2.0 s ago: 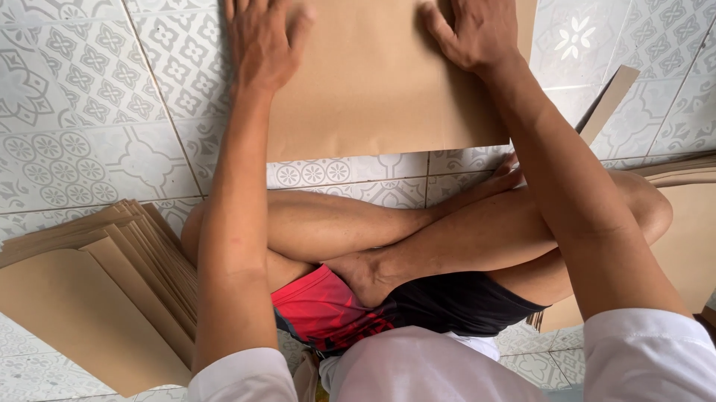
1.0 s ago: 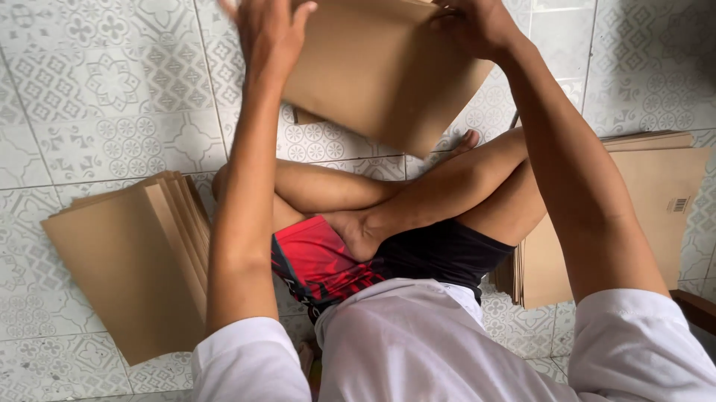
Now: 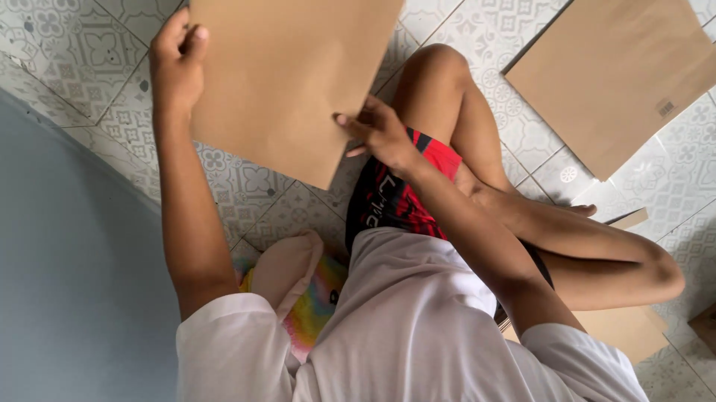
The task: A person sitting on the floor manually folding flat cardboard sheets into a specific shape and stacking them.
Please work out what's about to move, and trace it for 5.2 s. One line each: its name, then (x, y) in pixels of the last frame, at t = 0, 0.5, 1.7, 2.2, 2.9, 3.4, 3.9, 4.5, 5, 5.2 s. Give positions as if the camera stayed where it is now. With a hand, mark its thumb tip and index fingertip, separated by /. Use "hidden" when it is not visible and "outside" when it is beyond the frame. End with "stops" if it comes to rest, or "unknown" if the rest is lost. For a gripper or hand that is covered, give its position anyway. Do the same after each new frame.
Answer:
folded brown cardboard sheet: (291, 67) (291, 59) (310, 33) (311, 50) (286, 45) (275, 30) (274, 31) (271, 6) outside outside
stack of folded cardboard sheets: outside outside (292, 37) (284, 31) (274, 41) (264, 28) (258, 30) (280, 3) (285, 4) outside
left hand: (206, 38)/(204, 17) (211, 40)/(196, 7) (226, 19)/(213, 8) (230, 2)/outside (217, 15)/outside (320, 77)/(286, 38) (312, 72)/(280, 35) outside outside outside
right hand: (344, 123)/(344, 108) (308, 123)/(351, 68) (163, 65)/(144, 0) unknown

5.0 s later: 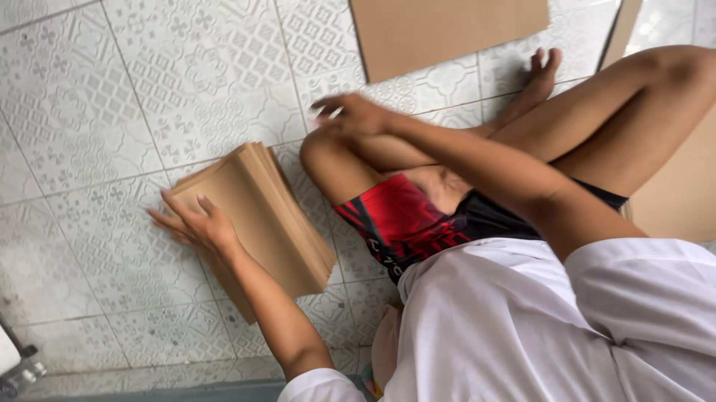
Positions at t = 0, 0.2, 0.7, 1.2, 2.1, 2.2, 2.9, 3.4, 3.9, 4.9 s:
folded brown cardboard sheet: (246, 229) (232, 240) stops
stack of folded cardboard sheets: (257, 226) (244, 233) stops
brown cardboard sheet with barcode: (447, 25) (447, 25) outside outside (443, 10) (440, 14) (441, 13) (437, 30) (437, 28) (437, 34)
left hand: (204, 196)/(168, 192) (274, 115)/(253, 93) (380, 85)/(369, 66) (390, 87)/(380, 67) (377, 76)/(372, 72) (374, 81)/(372, 73) (372, 81)/(366, 71) (366, 79)/(359, 82) (366, 74)/(356, 77) (368, 76)/(364, 83)
right hand: (322, 123)/(317, 108) (447, 39)/(452, 21) (527, 23)/(544, 15) (533, 21)/(533, 9) (520, 18)/(516, 17) (521, 14)/(518, 18) (516, 39)/(534, 10) (514, 34)/(526, 14) (511, 32)/(526, 8) (510, 31)/(525, 6)

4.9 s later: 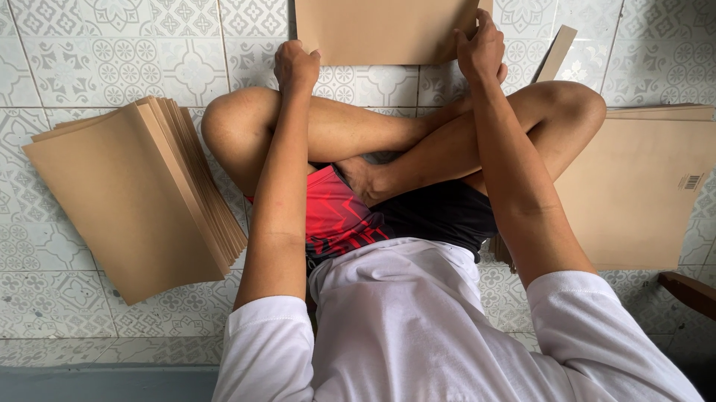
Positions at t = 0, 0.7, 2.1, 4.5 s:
brown cardboard sheet with barcode: (386, 22) (386, 25) (406, 18) (405, 12)
left hand: (313, 54)/(308, 61) (321, 55)/(313, 46) (327, 45)/(327, 2) (327, 3)/outside
right hand: (460, 34)/(476, 11) (462, 32)/(480, 9) (477, 30)/(479, 8) (492, 3)/outside

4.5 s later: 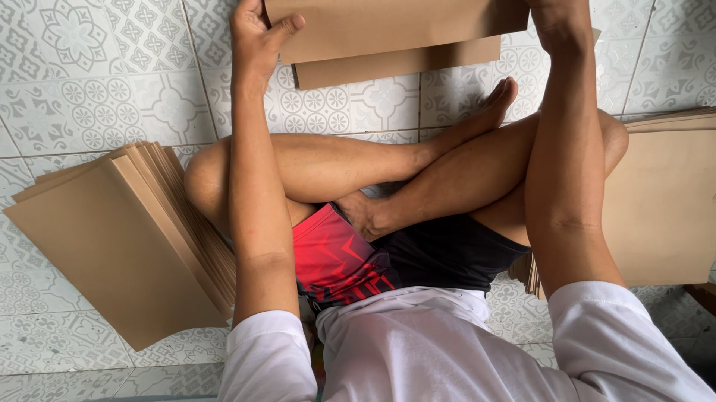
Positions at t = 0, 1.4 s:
left hand: (306, 21)/outside (306, 17)/(300, 7)
right hand: (498, 1)/outside (336, 25)/(333, 3)

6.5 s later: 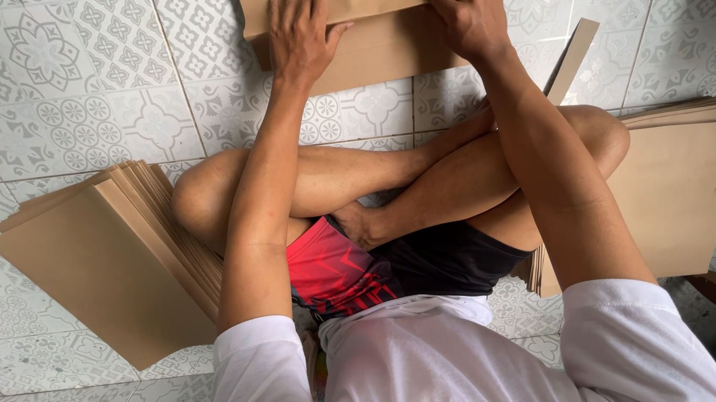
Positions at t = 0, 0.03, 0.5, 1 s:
brown cardboard sheet with barcode: (358, 7) (358, 8) (360, 13) (369, 17)
left hand: (349, 22)/outside (348, 21)/outside (354, 21)/outside (342, 35)/(355, 18)
right hand: (429, 2)/outside (427, 3)/outside (404, 7)/(397, 0) (420, 17)/(408, 11)

